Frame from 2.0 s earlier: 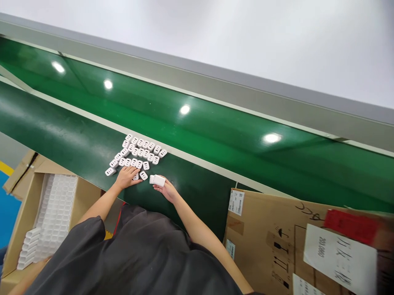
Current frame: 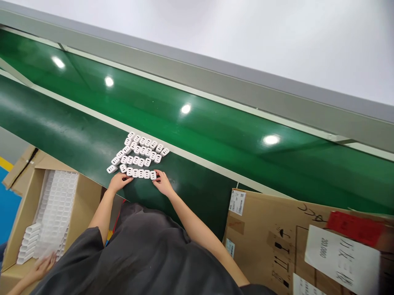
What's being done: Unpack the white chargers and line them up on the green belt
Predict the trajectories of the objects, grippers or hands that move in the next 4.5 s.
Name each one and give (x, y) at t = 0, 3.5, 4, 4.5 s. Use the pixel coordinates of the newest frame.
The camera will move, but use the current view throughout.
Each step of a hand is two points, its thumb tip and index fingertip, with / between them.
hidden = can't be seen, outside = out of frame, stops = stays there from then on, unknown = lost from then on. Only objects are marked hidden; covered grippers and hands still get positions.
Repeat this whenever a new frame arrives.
row of white chargers: (139, 173) hidden (152, 180) (152, 180)

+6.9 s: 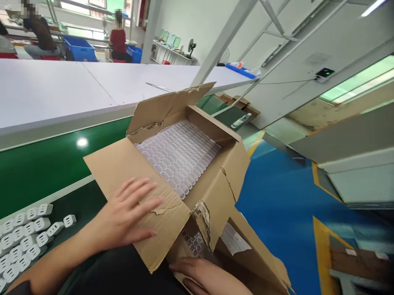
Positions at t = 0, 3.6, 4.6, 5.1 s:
torn cardboard box flap: (139, 197) (159, 186) (149, 179) (121, 202)
left hand: (151, 225)/(162, 196) (149, 197)/(158, 179) (149, 199)/(152, 183) (67, 226)/(73, 217)
right hand: (187, 274)/(167, 267) (145, 155)/(149, 140) unknown

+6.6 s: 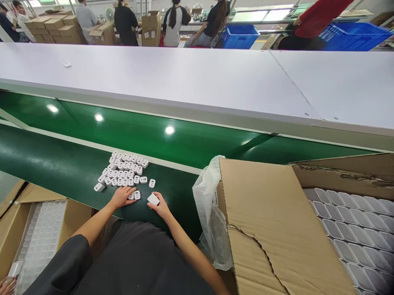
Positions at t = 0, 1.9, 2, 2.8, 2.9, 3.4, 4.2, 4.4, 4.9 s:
row of white chargers: (138, 196) hidden hidden hidden hidden hidden (134, 187) stops
row of white chargers: hidden hidden hidden (371, 210) (389, 211) hidden (155, 202) (155, 200) (147, 205)
torn cardboard box flap: (274, 234) (263, 238) (262, 239) (269, 246) (275, 249) (295, 246) (279, 245) stops
left hand: (135, 199)/(136, 189) (272, 278)/(330, 275) (268, 273)/(323, 272) (246, 253)/(301, 262) (251, 257)/(308, 265) (244, 229)/(279, 227) (151, 209)/(150, 192) (152, 207)/(153, 194) (144, 211)/(145, 201)

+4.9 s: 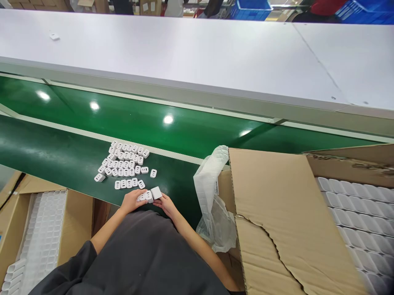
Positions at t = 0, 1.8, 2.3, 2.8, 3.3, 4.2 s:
row of white chargers: (149, 195) (131, 185) stops
row of white chargers: hidden hidden hidden (328, 195) outside (156, 201)
torn cardboard box flap: (286, 225) (286, 225) (283, 232) (289, 234) (294, 243) (288, 239)
left hand: (146, 200)/(147, 190) (218, 209)/(236, 204) (261, 252)/(303, 251) (258, 247)/(302, 250) (237, 219)/(250, 214) (158, 208)/(159, 191)
right hand: (155, 193)/(153, 193) outside/(228, 276) (338, 229)/(386, 205) (298, 200)/(338, 186) outside/(277, 235) (158, 197)/(150, 195)

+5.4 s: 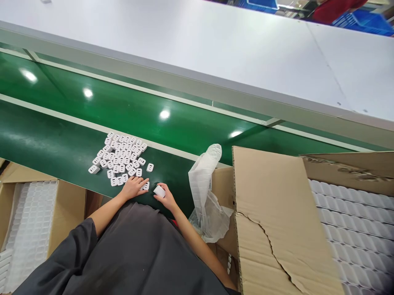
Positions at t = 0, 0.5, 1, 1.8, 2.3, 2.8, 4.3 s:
row of white chargers: (148, 188) (142, 182) (140, 180) stops
row of white chargers: hidden hidden hidden (334, 219) (223, 207) (163, 201) (147, 192)
torn cardboard box flap: (280, 225) (280, 225) (280, 225) (277, 227) (291, 238) (287, 243) (287, 243)
left hand: (147, 190)/(148, 180) (147, 188)/(148, 177) (256, 241)/(312, 254) (237, 233)/(264, 238) (228, 237)/(252, 231) (161, 211)/(164, 193) (146, 194)/(147, 185)
right hand: (155, 196)/(157, 184) (151, 190)/(152, 178) outside (342, 232)/(382, 214) unknown

